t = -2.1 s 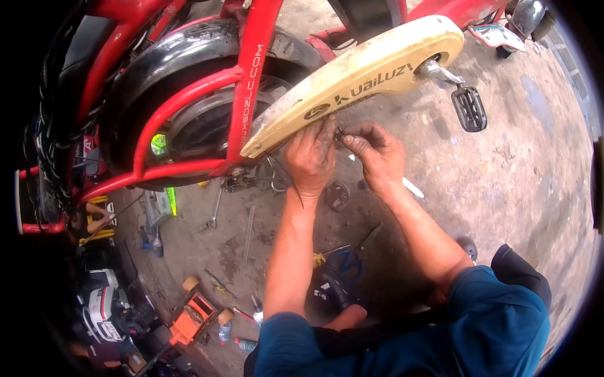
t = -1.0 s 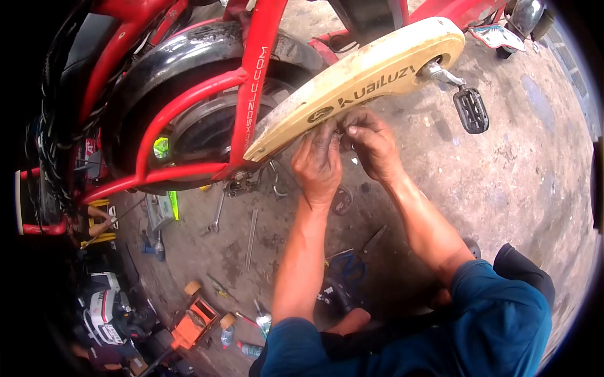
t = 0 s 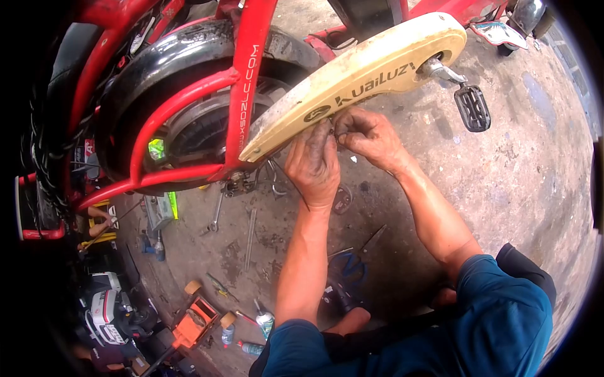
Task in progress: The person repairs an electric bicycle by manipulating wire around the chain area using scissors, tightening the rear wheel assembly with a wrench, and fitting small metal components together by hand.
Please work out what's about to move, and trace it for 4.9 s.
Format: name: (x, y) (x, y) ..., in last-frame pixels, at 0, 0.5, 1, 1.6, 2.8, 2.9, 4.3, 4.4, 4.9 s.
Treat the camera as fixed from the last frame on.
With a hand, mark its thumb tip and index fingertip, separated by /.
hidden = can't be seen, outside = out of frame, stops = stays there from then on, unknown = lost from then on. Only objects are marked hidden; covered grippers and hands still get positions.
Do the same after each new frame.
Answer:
blue-handled scissors: (360, 254) (360, 254) (360, 254) (360, 254) (360, 254) (360, 254) (367, 249) (364, 247) (307, 236)
thin black zip tie: hidden hidden (340, 124) hidden hidden hidden (286, 167) stops
left hand: (325, 133)/(325, 120) (333, 136)/(329, 124) (350, 138)/(348, 132) (371, 143)/(370, 139) (337, 272)/(331, 263) (339, 271)/(332, 261) (355, 266)/(351, 262) (352, 264)/(348, 258) (314, 260)/(308, 244)
right hand: (345, 140)/(340, 135) (343, 137)/(340, 128) (358, 124)/(348, 131) (357, 105)/(349, 106) (273, 165)/(271, 165) (276, 165)/(274, 164) (342, 192)/(356, 183) (364, 202)/(381, 197) (300, 212)/(295, 213)

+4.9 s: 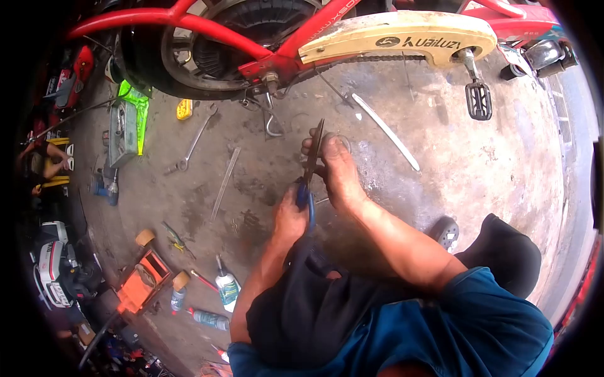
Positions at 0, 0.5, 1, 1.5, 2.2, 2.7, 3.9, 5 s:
blue-handled scissors: (308, 177) (265, 148) (254, 134) (323, 114) (353, 87) (251, 200) (233, 235) (233, 235)
thin black zip tie: (330, 84) (322, 78) (338, 105) hidden hidden hidden hidden hidden
left hand: (312, 205)/(304, 188) (266, 179)/(263, 158) (252, 155)/(248, 142) (328, 141)/(317, 124) (339, 103)/(334, 96) (254, 215)/(244, 209) (291, 230)/(279, 214) (192, 162)/(184, 151)
right hand: (333, 134)/(314, 140) (324, 78)/(321, 82) (325, 77)/(322, 84) (413, 69)/(418, 64) (402, 58)/(397, 56) (369, 124)/(371, 116) (339, 176)/(339, 169) (270, 97)/(283, 82)

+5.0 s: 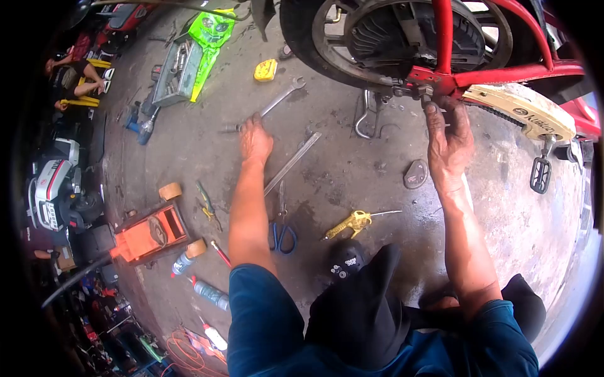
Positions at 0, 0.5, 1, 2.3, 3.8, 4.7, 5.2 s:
large silver combination wrench: (277, 101) (285, 115) (386, 134) (467, 100) (400, 114) stops
left hand: (262, 130)/(256, 115) (273, 142)/(271, 138) (382, 155)/(375, 150) (341, 94)/(338, 65) (350, 136)/(340, 120) (389, 130)/(384, 124) (255, 60)/(258, 63)
right hand: (421, 110)/(435, 101) (418, 115)/(437, 99) (427, 121)/(440, 103) (429, 121)/(442, 101) (436, 123)/(443, 100) (491, 45)/(492, 21) (444, 16)/(405, 24)

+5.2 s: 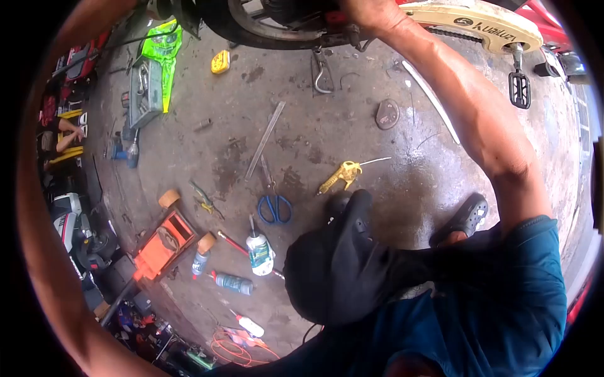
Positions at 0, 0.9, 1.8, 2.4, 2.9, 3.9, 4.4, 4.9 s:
large silver combination wrench: (337, 68) (343, 72) (326, 72) (309, 99) (241, 176) stops
thin metal fender stay rod: (113, 47) (113, 47) (113, 47) (113, 47) (113, 47) (129, 18) outside (260, 20)
left hand: (181, 63)/(186, 63) (345, 88)/(337, 86) (319, 82)/(315, 77) (303, 109)/(297, 107) (134, 70)/(107, 64) unknown
right hand: outside outside outside outside (181, 63)/(184, 0) (110, 33)/(107, 23) outside (303, 9)/(284, 15)

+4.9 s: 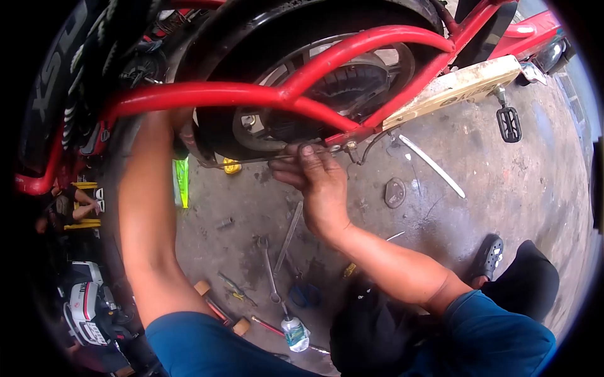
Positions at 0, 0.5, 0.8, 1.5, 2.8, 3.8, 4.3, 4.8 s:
round rusty metal plate: (394, 192) (394, 192) (394, 192) (394, 192) (374, 233) (370, 234) (364, 218) (376, 218)
left hand: (207, 77)/(210, 68) (131, 163)/(128, 153) (291, 233)/(292, 231) (377, 254)/(375, 244) (363, 236)/(361, 228) (359, 234)/(358, 228) (355, 219)/(350, 210) (327, 253)/(318, 242)
right hand: (306, 145)/(289, 147) (306, 145)/(291, 149) (317, 204)/(312, 211) (400, 185)/(392, 180) (372, 217)/(372, 217) (366, 223)/(366, 226) (362, 210)/(364, 212) (381, 220)/(378, 203)

